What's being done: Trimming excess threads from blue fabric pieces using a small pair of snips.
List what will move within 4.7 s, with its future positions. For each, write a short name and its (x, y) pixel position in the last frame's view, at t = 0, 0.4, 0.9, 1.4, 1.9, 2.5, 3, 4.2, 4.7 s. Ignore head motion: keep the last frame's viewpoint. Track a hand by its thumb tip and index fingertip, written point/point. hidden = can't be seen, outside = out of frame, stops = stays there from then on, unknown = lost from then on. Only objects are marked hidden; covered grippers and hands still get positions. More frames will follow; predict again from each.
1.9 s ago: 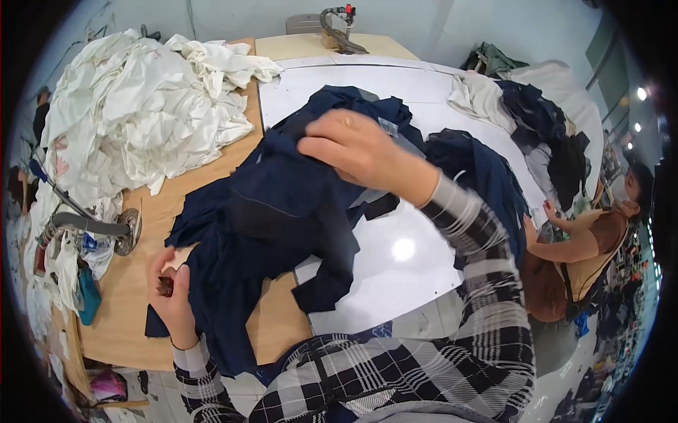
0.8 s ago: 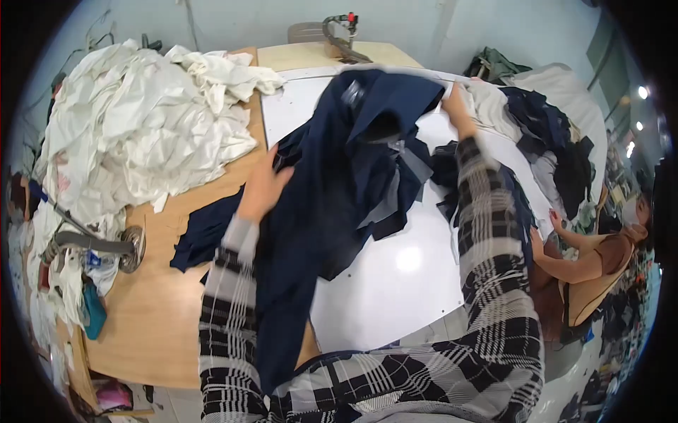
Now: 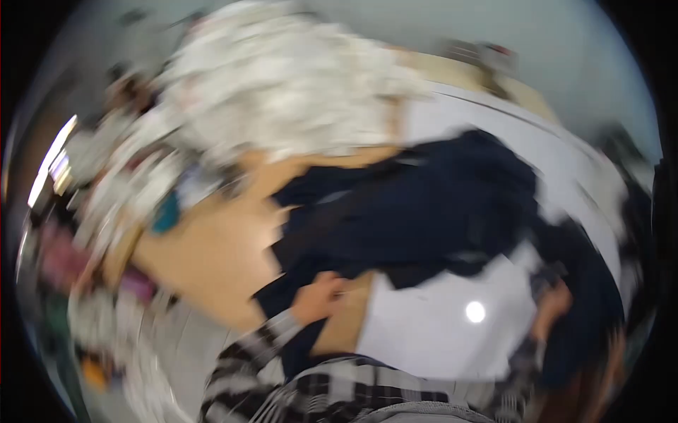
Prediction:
navy blue fabric piece with grey facing: (583, 286) (583, 286) (583, 286) (583, 286) (574, 281) (617, 231) (461, 214) (388, 295) (377, 296)
left hand: (342, 298)/(343, 283) (336, 306)/(331, 295) (395, 305)/(401, 294) (387, 304)/(394, 294) (389, 304)/(395, 294) (395, 303)/(399, 294) (377, 284)/(370, 256) (323, 295)/(319, 267) (308, 272)/(311, 274)
right hand: (548, 359)/(540, 370) (574, 284)/(598, 282) (568, 295)/(592, 291) (585, 267)/(598, 269) (568, 265)/(578, 263) (653, 181)/(654, 182) (632, 101)/(585, 71) (449, 318)/(457, 308) (437, 302)/(435, 294)

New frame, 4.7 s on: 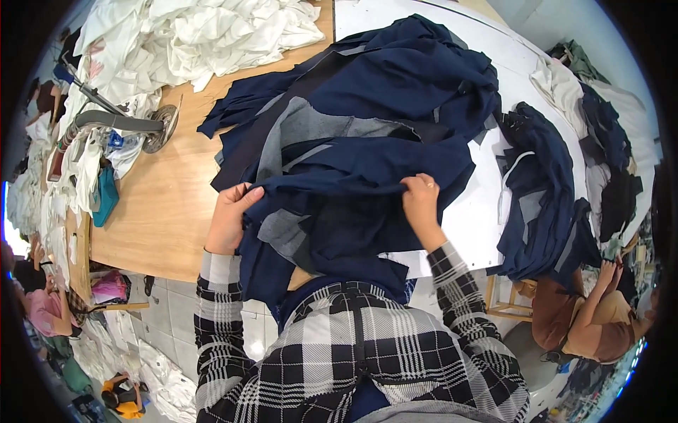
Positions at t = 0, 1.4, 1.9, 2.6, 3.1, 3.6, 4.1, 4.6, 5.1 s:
small red-handled thread snips: hidden hidden hidden (305, 237) (298, 258) (302, 253) (311, 246) (306, 247) hidden
left hand: (261, 188)/(265, 190) (339, 211)/(338, 198) (335, 236)/(335, 230) (329, 254)/(335, 238) (310, 272)/(331, 256) (312, 267)/(332, 249) (321, 261)/(348, 239) (318, 264)/(345, 232) (315, 258)/(320, 221)
right hand: (409, 190)/(406, 182) (408, 207)/(391, 195) (416, 206)/(395, 193) (395, 221)/(382, 207) (389, 277)/(363, 251) (364, 258)/(360, 240) (363, 250)/(364, 240) (346, 251)/(342, 236) (352, 246)/(347, 242)

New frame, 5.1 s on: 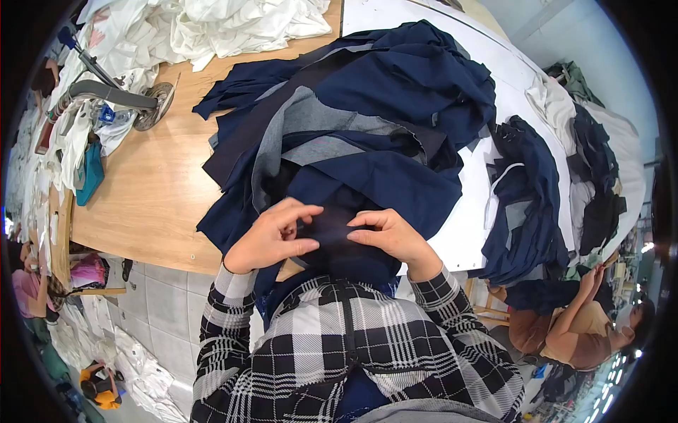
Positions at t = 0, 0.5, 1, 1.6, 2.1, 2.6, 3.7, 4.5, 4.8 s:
navy blue fabric piece with grey facing: (352, 185) (354, 185) (354, 186) (355, 185) (355, 183) (356, 184) (355, 182) (338, 190) (333, 187)
left hand: (314, 248)/(322, 210) (347, 242)/(344, 237) (352, 224)/(350, 227) (343, 213)/(341, 215) (361, 245)/(361, 238) (364, 250)/(364, 243) (345, 246)/(335, 224) (352, 245)/(338, 231) (350, 248)/(340, 234)
right hand: (351, 238)/(345, 234) (363, 241)/(361, 234) (367, 236)/(363, 229) (366, 232)/(361, 225) (384, 218)/(383, 215) (386, 219)/(388, 216) (363, 240)/(354, 211) (363, 245)/(352, 216) (367, 242)/(358, 206)

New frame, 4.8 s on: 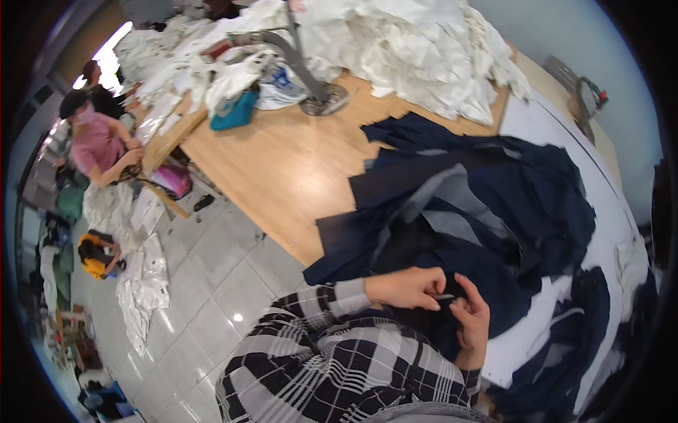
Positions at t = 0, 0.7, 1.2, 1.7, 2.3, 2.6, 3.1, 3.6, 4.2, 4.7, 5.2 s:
navy blue fabric piece with grey facing: (450, 254) (464, 263) (467, 262) (466, 263) (465, 265) (464, 265) (466, 265) (457, 258) (453, 256) stops
small red-handled thread snips: (443, 297) (454, 290) hidden hidden hidden hidden (439, 287) hidden hidden (438, 277) (436, 281)
left hand: (437, 306)/(436, 292) (457, 316)/(455, 314) (458, 317)/(458, 314) (454, 324)/(461, 310) (457, 323)/(460, 311) (450, 331)/(448, 324) (447, 307)/(443, 305) (444, 313)/(445, 307) (448, 306)/(446, 296) (447, 294)/(444, 293) (446, 295)/(443, 294)
right hand: (450, 309)/(458, 278) (485, 338)/(495, 320) (467, 317)/(458, 311) (474, 315)/(468, 315) (470, 316)/(461, 317) (471, 312)/(464, 310) (468, 314)/(458, 318) (453, 306)/(444, 300) (462, 302)/(451, 304) (454, 307)/(456, 303) (445, 309)/(448, 304)

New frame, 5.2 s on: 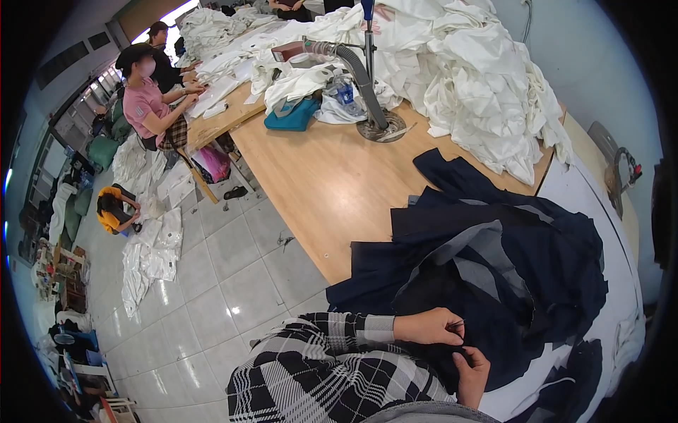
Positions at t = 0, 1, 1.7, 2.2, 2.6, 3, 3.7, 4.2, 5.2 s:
navy blue fabric piece with grey facing: (472, 307) (474, 306) (481, 305) (474, 309) (470, 300) (488, 310) stops
small red-handled thread snips: (453, 327) hidden (435, 310) (379, 363) (374, 388) (441, 333) (445, 337) stops
left hand: (460, 343)/(457, 341) (460, 348)/(455, 343) (441, 346)/(454, 334) (387, 416)/(384, 422) (416, 414)/(416, 417) (436, 349)/(450, 326) (442, 349)/(449, 330) stops
right hand: (454, 355)/(458, 351) (451, 370)/(458, 368) (464, 356)/(466, 355) (461, 354)/(461, 355) (459, 340)/(459, 341) (453, 335)/(453, 329) (457, 340)/(455, 335) stops

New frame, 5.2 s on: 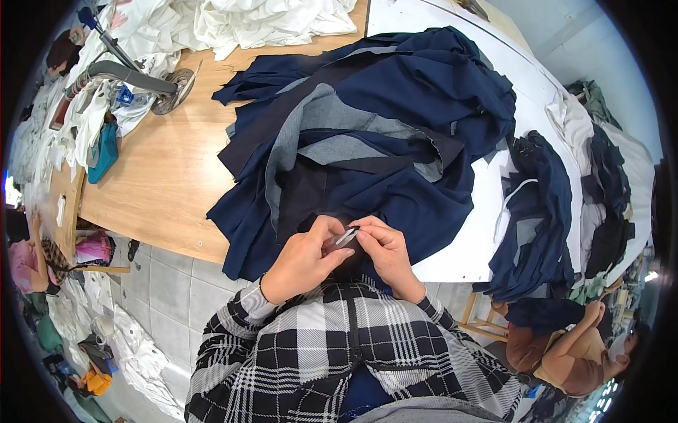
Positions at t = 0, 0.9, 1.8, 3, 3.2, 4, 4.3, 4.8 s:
small red-handled thread snips: (341, 240) (342, 242) (343, 243) (336, 225) (337, 225) (331, 213) (348, 237) (360, 241)
left hand: (350, 254)/(338, 231) (349, 253)/(340, 234) (349, 255)/(340, 233) (357, 246)/(358, 236) (358, 241)/(352, 233) (357, 231)/(353, 216) (349, 249)/(349, 222) (362, 256)/(359, 238)
right hand: (359, 233)/(350, 233) (358, 237)/(353, 236) (364, 238)/(356, 232) (369, 243)/(369, 240) (369, 240)/(367, 239) (371, 244)/(369, 243) (373, 237)/(371, 236) (373, 238)/(370, 232)

